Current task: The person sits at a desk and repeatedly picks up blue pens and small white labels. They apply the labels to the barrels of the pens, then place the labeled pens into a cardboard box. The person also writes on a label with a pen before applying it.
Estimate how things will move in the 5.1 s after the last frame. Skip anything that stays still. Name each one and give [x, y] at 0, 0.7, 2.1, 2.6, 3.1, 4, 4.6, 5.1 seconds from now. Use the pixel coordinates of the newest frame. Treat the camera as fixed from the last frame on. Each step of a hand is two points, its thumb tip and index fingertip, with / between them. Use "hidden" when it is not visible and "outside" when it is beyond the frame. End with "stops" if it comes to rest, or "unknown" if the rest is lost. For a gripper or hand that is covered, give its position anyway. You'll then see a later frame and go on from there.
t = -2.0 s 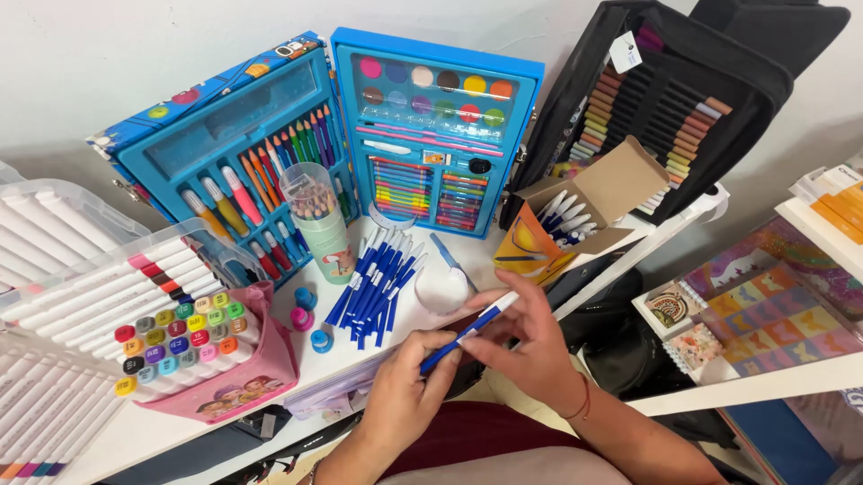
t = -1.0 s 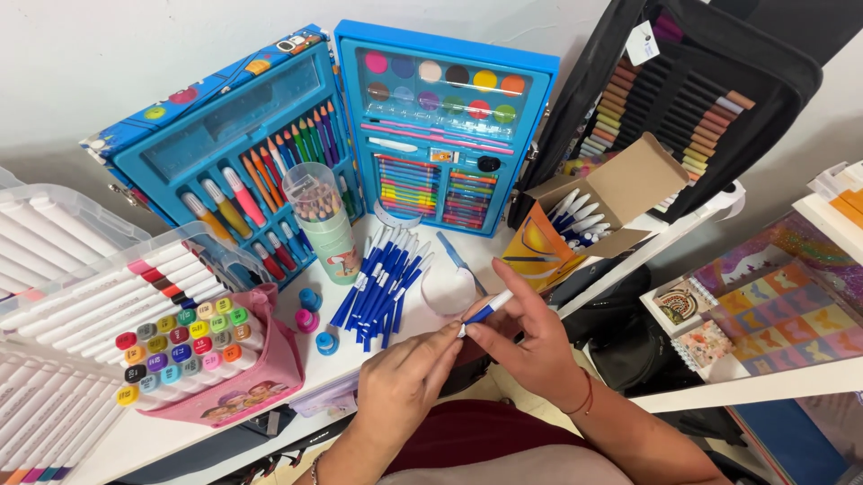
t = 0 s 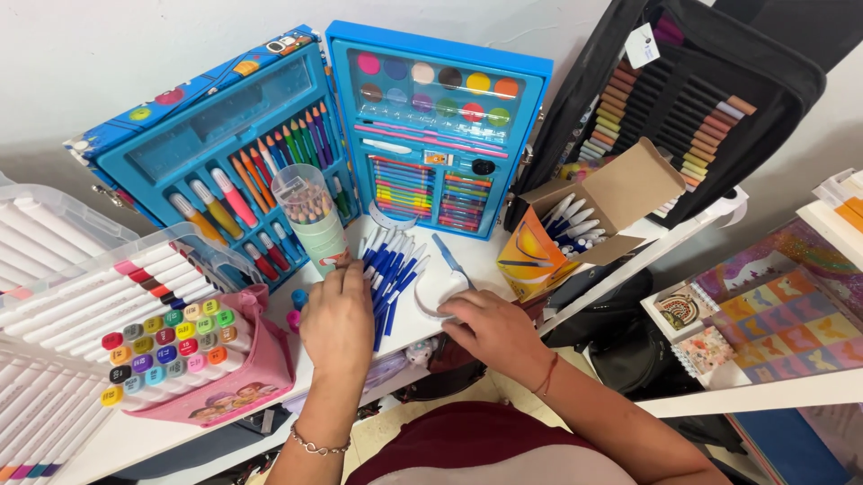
blue pen with white cap: hidden hidden hidden hidden hidden [597, 222] [469, 280] [516, 313]
coiled strip of white labels: [440, 288] [445, 295] [424, 296] stops
small white label: hidden [445, 306] [491, 311] [514, 323] hidden hidden hidden [616, 249]
left hand: [362, 282]/[356, 266] [438, 320]/[445, 306] [467, 305]/[472, 300] [502, 331]/[512, 317] [520, 330]/[530, 323] [508, 327]/[517, 320] [479, 304]/[496, 297] [482, 338]/[498, 322]
right hand: [445, 322]/[439, 308] [452, 321]/[452, 304] [497, 328]/[494, 319] [510, 352]/[517, 313] [610, 254]/[613, 241] [631, 205]/[641, 174] [516, 353]/[540, 338] [556, 305]/[619, 254]

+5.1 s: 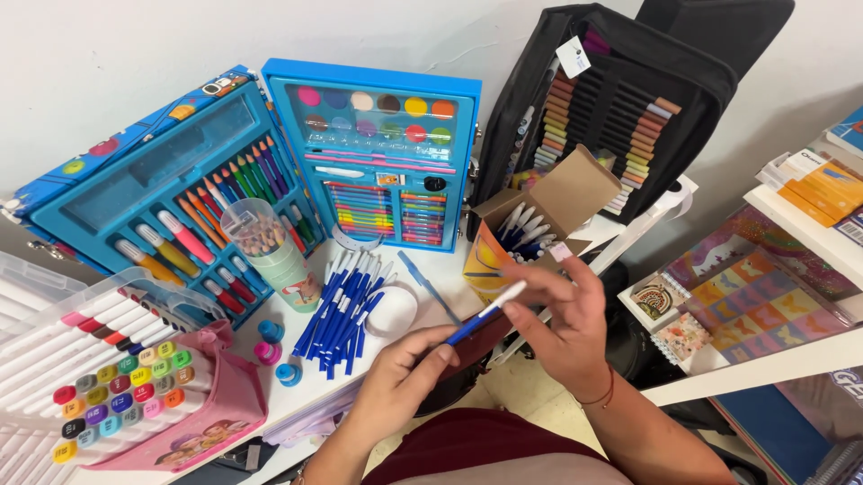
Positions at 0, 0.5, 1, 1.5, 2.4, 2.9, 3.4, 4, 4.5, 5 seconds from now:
blue pen with white cap: [475, 322] [466, 324] [449, 334] [447, 336] [453, 324] [455, 322] [455, 333] [453, 347] [437, 353] [344, 296]
small white label: [560, 252] hidden hidden hidden [442, 338] [439, 343] [441, 348] [448, 349] [433, 355] hidden
left hand: [446, 350]/[462, 332] [447, 351]/[451, 323] [438, 354]/[447, 325] [436, 355]/[448, 325] [432, 354]/[440, 325] [430, 355]/[438, 327] [431, 363]/[442, 334] [444, 375]/[439, 351] [432, 365]/[426, 344] [346, 330]/[340, 306]
right hand: [512, 311]/[561, 256] [462, 346]/[465, 339] [452, 347]/[467, 342] [450, 343]/[466, 337] [447, 340]/[462, 336] [447, 341]/[458, 339] [451, 347]/[483, 333] [455, 357]/[471, 350] [448, 352]/[444, 347] [432, 336]/[436, 311]

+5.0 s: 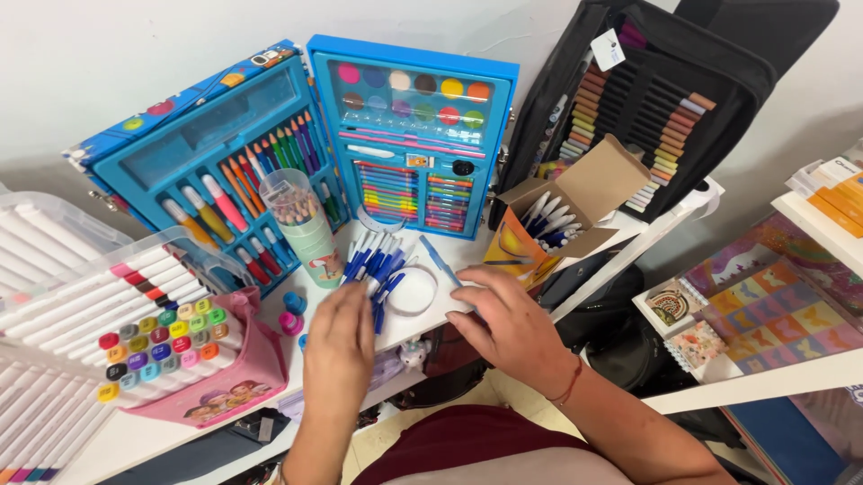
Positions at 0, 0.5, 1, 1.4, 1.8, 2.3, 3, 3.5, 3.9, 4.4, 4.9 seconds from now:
coiled strip of white labels: [411, 290] [413, 291] [418, 284] [423, 292] [421, 314] [423, 264] [420, 274] stops
small white label: hidden hidden hidden [427, 292] [446, 298] [477, 299] [486, 305] [494, 318] [507, 268] [520, 216] [531, 172]
left hand: [367, 306]/[363, 283] [356, 279]/[351, 269] [420, 302]/[412, 278] [427, 311]/[403, 279] [434, 314]/[434, 307] [440, 274]/[436, 265] [477, 315]/[488, 310] [477, 325]/[483, 300] [464, 317]/[471, 303] [474, 328]/[479, 317] [473, 332]/[479, 320]
right hand: [451, 316]/[457, 293] [424, 318]/[421, 309] [432, 308]/[430, 306] [436, 302]/[432, 291] [448, 307]/[451, 297] [479, 313]/[479, 302] [482, 320]/[495, 311] [509, 327]/[505, 320] [575, 210]/[556, 185] [576, 213]/[547, 184] [561, 220]/[540, 175]

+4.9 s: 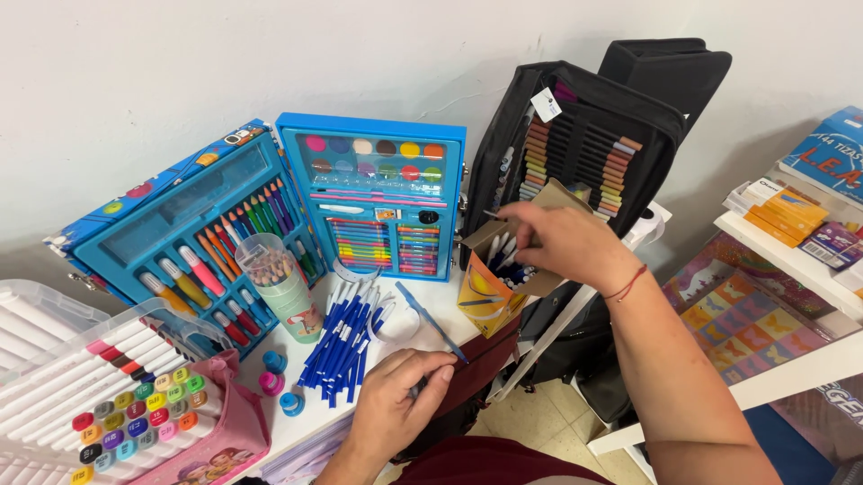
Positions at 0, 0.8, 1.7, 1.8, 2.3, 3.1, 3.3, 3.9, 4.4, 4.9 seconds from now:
blue pen with white cap: hidden [508, 364] [452, 333] [448, 333] [442, 333] [446, 341] [436, 342] [423, 373] [431, 368] [419, 376]
small white label: [491, 214] [614, 293] [437, 353] [433, 354] [427, 356] [430, 359] [423, 355] [428, 370] [428, 370] [422, 373]
left hand: [450, 372]/[454, 359] [459, 375]/[471, 381] [429, 373]/[431, 335] [427, 376]/[429, 334] [421, 377]/[422, 340] [422, 382]/[423, 346] [412, 383]/[416, 343] [429, 388]/[410, 372] [424, 388]/[423, 379] [418, 391]/[414, 370]
right hand: [523, 256]/[500, 217] [575, 359]/[620, 292] [446, 359]/[451, 352] [443, 359]/[450, 353] [435, 355]/[443, 350] [439, 359]/[471, 359] [458, 342]/[477, 336] [441, 374]/[438, 362] [450, 373]/[437, 370] [432, 377]/[430, 365]

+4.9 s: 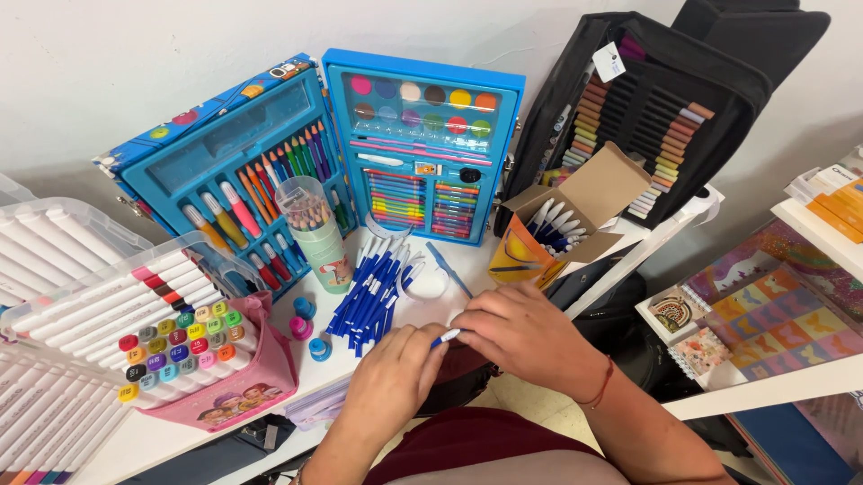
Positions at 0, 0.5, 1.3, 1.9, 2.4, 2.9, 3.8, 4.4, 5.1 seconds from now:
blue pen with white cap: [448, 337] [376, 274] hidden hidden hidden hidden hidden hidden hidden
coiled strip of white labels: [425, 279] [425, 279] [438, 291] [440, 305] [440, 317] [421, 268] [425, 275] stops
small white label: hidden hidden [440, 299] [452, 307] [458, 314] [481, 286] [484, 310] [512, 193] [520, 245]
left hand: [445, 351]/[442, 330] [370, 293]/[370, 284] [433, 306]/[432, 296] [447, 326]/[448, 315] [449, 322]/[449, 310] [441, 291]/[441, 280] [474, 322]/[482, 302] [477, 319]/[487, 309] [477, 312]/[490, 305]
right hand: [461, 339]/[460, 327] [444, 329]/[437, 316] [451, 317]/[437, 308] [458, 319]/[461, 306] [468, 306]/[468, 306] [486, 294]/[478, 289] [493, 316]/[494, 311] [549, 246]/[515, 196] [587, 240]/[591, 223]

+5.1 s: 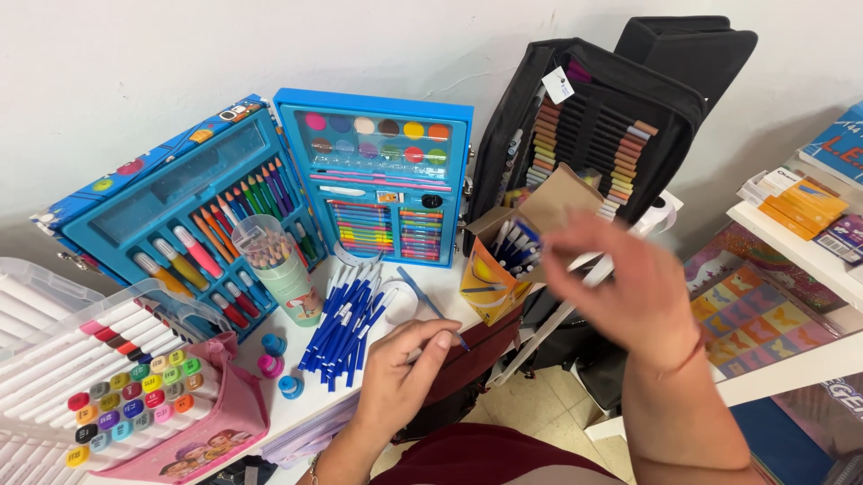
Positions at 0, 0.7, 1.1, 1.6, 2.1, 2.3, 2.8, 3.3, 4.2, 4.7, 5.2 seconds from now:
blue pen with white cap: [530, 236] [454, 304] [455, 331] [447, 343] [452, 338] [453, 339] [449, 356] [456, 351] [444, 347] [428, 357] [343, 306]
small white label: [486, 267] [498, 331] [459, 347] [447, 346] [446, 350] [445, 351] [449, 358] [447, 358] [435, 352] [431, 355] hidden
left hand: [447, 338]/[460, 329] [444, 352]/[447, 323] [439, 358]/[448, 324] [437, 366]/[446, 331] [438, 370]/[443, 333] [440, 371]/[445, 335] [439, 378]/[447, 343] [451, 372]/[437, 344] [433, 364]/[429, 347] [423, 371]/[423, 350] [325, 334]/[326, 297]
right hand: [548, 260]/[550, 243] [503, 341]/[504, 329] [470, 353]/[471, 350] [455, 349]/[467, 345] [453, 350]/[467, 350] [454, 350]/[467, 349] [459, 354]/[478, 338] [451, 351]/[457, 316] [449, 355]/[443, 340] [447, 355]/[438, 346] [448, 374]/[434, 356]

